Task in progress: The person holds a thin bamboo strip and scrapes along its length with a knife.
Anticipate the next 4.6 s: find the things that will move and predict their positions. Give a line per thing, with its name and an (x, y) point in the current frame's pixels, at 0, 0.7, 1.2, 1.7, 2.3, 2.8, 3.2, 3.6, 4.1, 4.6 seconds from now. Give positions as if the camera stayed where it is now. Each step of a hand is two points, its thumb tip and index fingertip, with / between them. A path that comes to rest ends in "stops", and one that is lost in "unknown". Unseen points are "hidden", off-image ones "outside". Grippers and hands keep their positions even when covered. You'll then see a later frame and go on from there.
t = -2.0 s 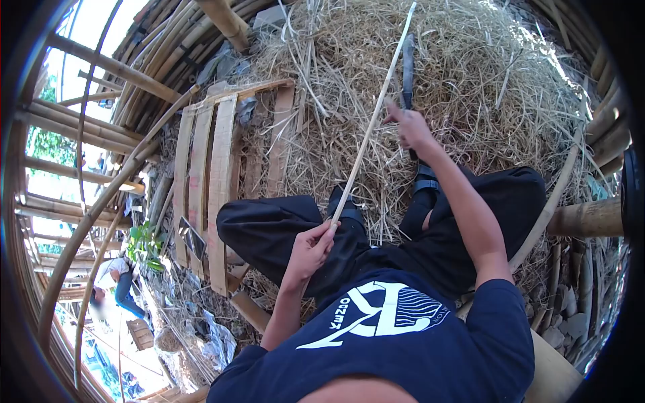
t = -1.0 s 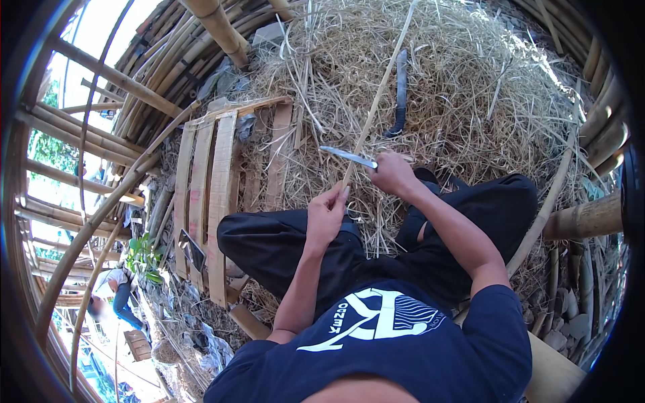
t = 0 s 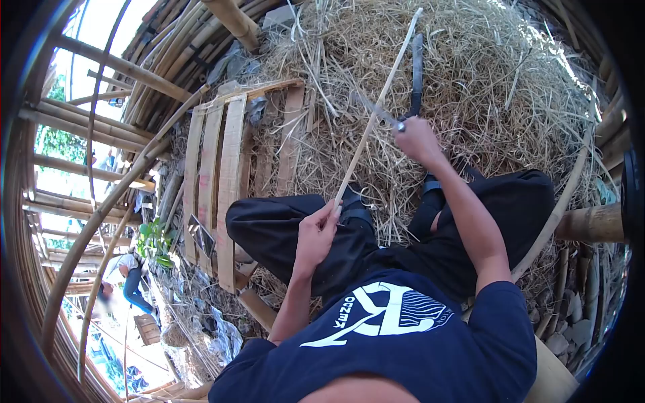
thin bamboo strip: (369, 127) (365, 141) (385, 152) (385, 129) (372, 126) (377, 121) (382, 122) (398, 126) (390, 127) (366, 166)
small knife with black handle: (390, 120) (451, 101) (423, 110) (406, 112) (380, 129) (370, 147) (373, 153) (444, 106) (381, 144) (420, 114)
left hand: (339, 213)/(341, 202) (323, 240)/(320, 226) (337, 239)/(341, 231) (370, 172)/(375, 163) (361, 163)/(370, 160) (368, 160)/(372, 152) (373, 167)/(378, 164) (390, 154)/(396, 149) (378, 154)/(379, 150) (355, 188)/(354, 174)
right hand: (397, 131)/(404, 136) (449, 116)/(453, 120) (404, 102)/(409, 121) (384, 106)/(391, 129) (377, 136)/(392, 153) (378, 156)/(391, 157) (385, 159)/(393, 157) (434, 106)/(440, 118) (394, 158)/(402, 157) (426, 127)/(432, 129)

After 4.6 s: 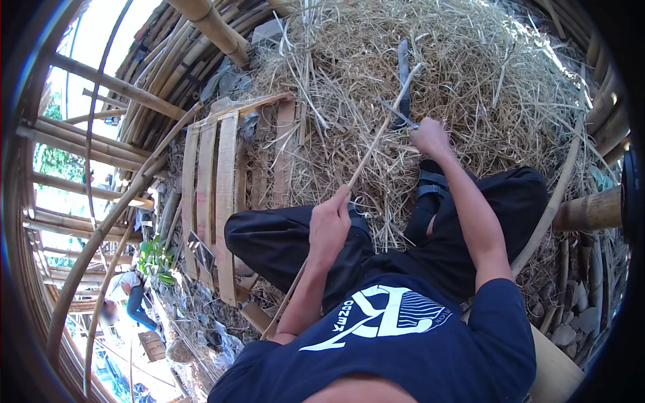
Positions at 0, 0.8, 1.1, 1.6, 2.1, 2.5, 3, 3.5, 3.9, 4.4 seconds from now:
thin bamboo strip: (356, 175) (341, 196) (345, 184) (361, 179) (363, 156) (357, 182) (351, 164) (347, 163) (348, 153) (355, 159)
small knife with black handle: (407, 120) (430, 119) (415, 115) (412, 116) (381, 138) (407, 121) (367, 150) (375, 156) (347, 179) (353, 181)
left hand: (346, 197)/(345, 184) (324, 228)/(325, 213) (325, 222)/(325, 207) (341, 221)/(340, 218) (349, 191)/(349, 177) (338, 218)/(340, 204) (341, 190)/(341, 181) (333, 201)/(341, 197) (338, 194)/(338, 180) (340, 198)/(339, 189)
right hand: (413, 133)/(420, 135) (422, 125)/(430, 132) (400, 112)/(391, 131) (389, 116)/(395, 128) (386, 144)/(395, 150) (413, 133)/(421, 134) (350, 164)/(352, 175) (356, 151)/(363, 168) (355, 186)/(365, 187) (368, 180)/(369, 179)

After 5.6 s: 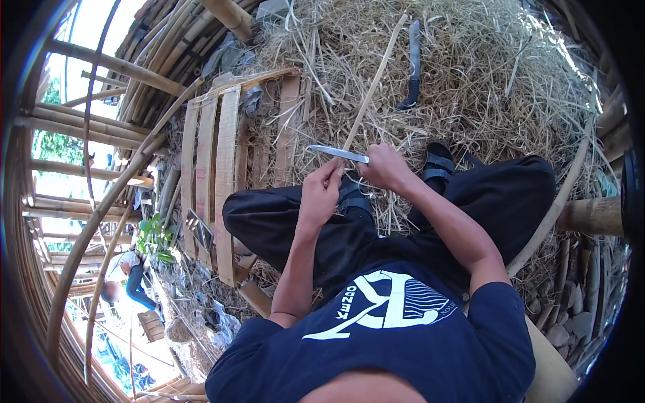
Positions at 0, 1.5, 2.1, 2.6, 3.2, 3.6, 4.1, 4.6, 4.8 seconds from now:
thin bamboo strip: (352, 135) (333, 165) (350, 158) (357, 125) (351, 170) (352, 139) (347, 167) (349, 164) (355, 161)
small knife with black handle: (353, 156) (385, 131) (384, 122) (367, 151) (445, 88) (353, 161) (415, 122) (389, 126) (393, 124)
left hand: (340, 170)/(343, 160) (324, 194)/(325, 172) (335, 197)/(339, 190) (345, 168)/(344, 151) (331, 212)/(333, 197) (336, 182)/(334, 163) (329, 205)/(330, 188) (333, 204)/(342, 195) (344, 185)/(351, 179)
right hand: (363, 161)/(373, 164) (393, 139)/(399, 140) (361, 127)/(363, 138) (372, 157)/(382, 163) (440, 92)/(445, 106) (365, 168)/(372, 169) (421, 118)/(423, 123) (366, 125)/(370, 137) (372, 124)/(377, 130)

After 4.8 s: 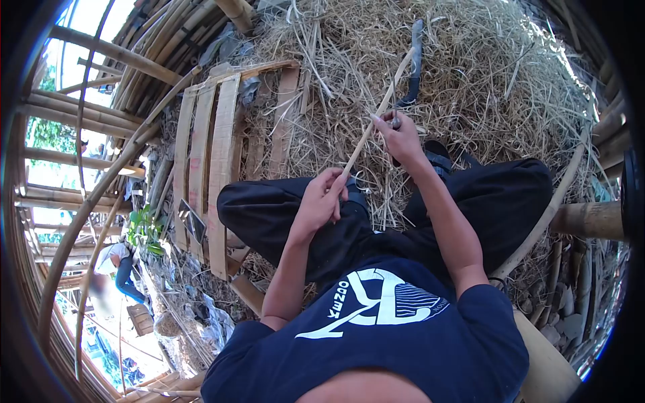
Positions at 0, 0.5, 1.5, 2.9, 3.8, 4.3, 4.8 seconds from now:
thin bamboo strip: (356, 154) (373, 126) (376, 146) (367, 148) (362, 148) (378, 142) (380, 113)
small knife with black handle: (395, 119) (379, 149) (407, 129) (430, 103) (420, 116) (410, 117) (395, 132)
left hand: (344, 178)/(351, 172) (361, 151)/(366, 149) (363, 171)/(370, 166) (352, 181)/(353, 169) (349, 184)/(351, 168) (370, 175)/(370, 156) (370, 145)/(372, 133)
right hand: (374, 117)/(378, 124) (385, 157)/(391, 161) (382, 128)/(385, 142) (432, 113)/(441, 118) (412, 123)/(421, 133) (382, 125)/(380, 133) (393, 141)/(405, 142)

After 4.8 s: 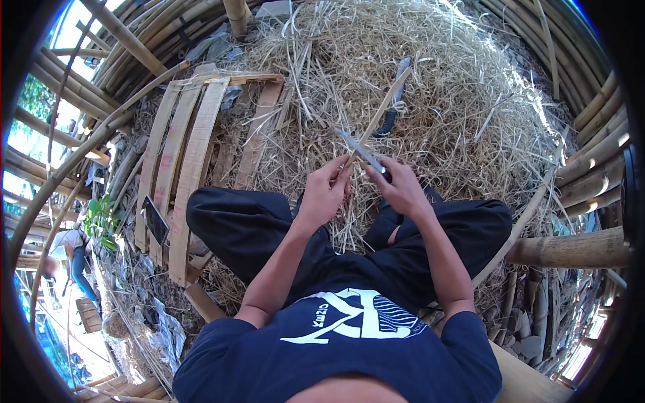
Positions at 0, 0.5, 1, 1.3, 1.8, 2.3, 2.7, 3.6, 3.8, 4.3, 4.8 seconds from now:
thin bamboo strip: (362, 142) (357, 139) (341, 149) (345, 148) (336, 174) (337, 155) (329, 167) (317, 174) (327, 162) (335, 154) (322, 167)
small knife with black handle: (372, 161) (357, 162) (372, 153) (347, 166) (430, 109) (343, 173) (362, 157) (436, 112) (359, 152) (354, 166) (367, 147)
left hand: (348, 171)/(351, 159) (344, 168)/(349, 172) (332, 174)/(340, 168) (334, 171)/(339, 176) (321, 197)/(330, 196) (322, 185)/(326, 177) (319, 189)/(319, 179) (300, 209)/(301, 198) (313, 190)/(317, 183) (320, 184)/(326, 177) (310, 196)/(315, 189)
right hand: (370, 170)/(379, 172) (364, 169)/(379, 170) (376, 159)/(385, 163) (354, 171)/(367, 170) (431, 120)/(431, 127) (351, 181)/(360, 182) (369, 160)/(377, 163) (438, 118)/(437, 129) (370, 163)/(372, 171) (362, 169)/(373, 170) (381, 161)/(379, 163)

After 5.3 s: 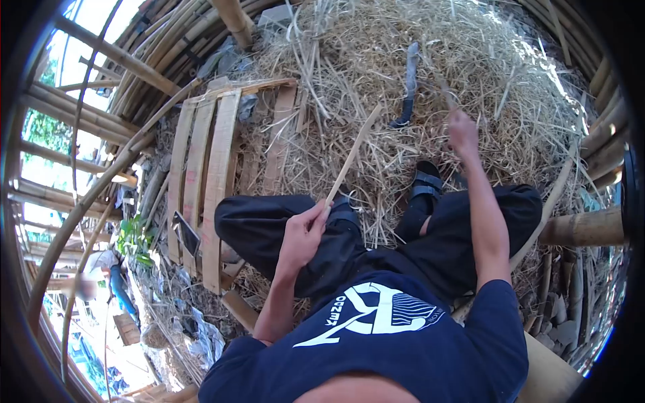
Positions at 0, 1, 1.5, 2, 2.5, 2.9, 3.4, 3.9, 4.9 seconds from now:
thin bamboo strip: (340, 178) (357, 193) (366, 174) (358, 160) (352, 152) (343, 167) (347, 154) (341, 161) (347, 158)
small knife with black handle: (450, 102) (393, 138) (388, 148) (358, 173) (356, 176) (421, 103) (352, 175) (368, 148) (349, 176)
left hand: (327, 213)/(330, 204) (332, 252)/(331, 243) (349, 213)/(351, 212) (343, 198)/(345, 187) (338, 188)/(337, 180) (320, 218)/(320, 210) (332, 192)/(330, 177) (325, 194)/(324, 182) (331, 189)/(331, 179)
right hand: (452, 109)/(453, 115) (378, 142)/(374, 158) (372, 156)/(373, 172) (367, 178)/(377, 179) (365, 180)/(374, 182) (423, 118)/(419, 121) (361, 180)/(373, 187) (377, 154)/(378, 161) (359, 182)/(367, 191)

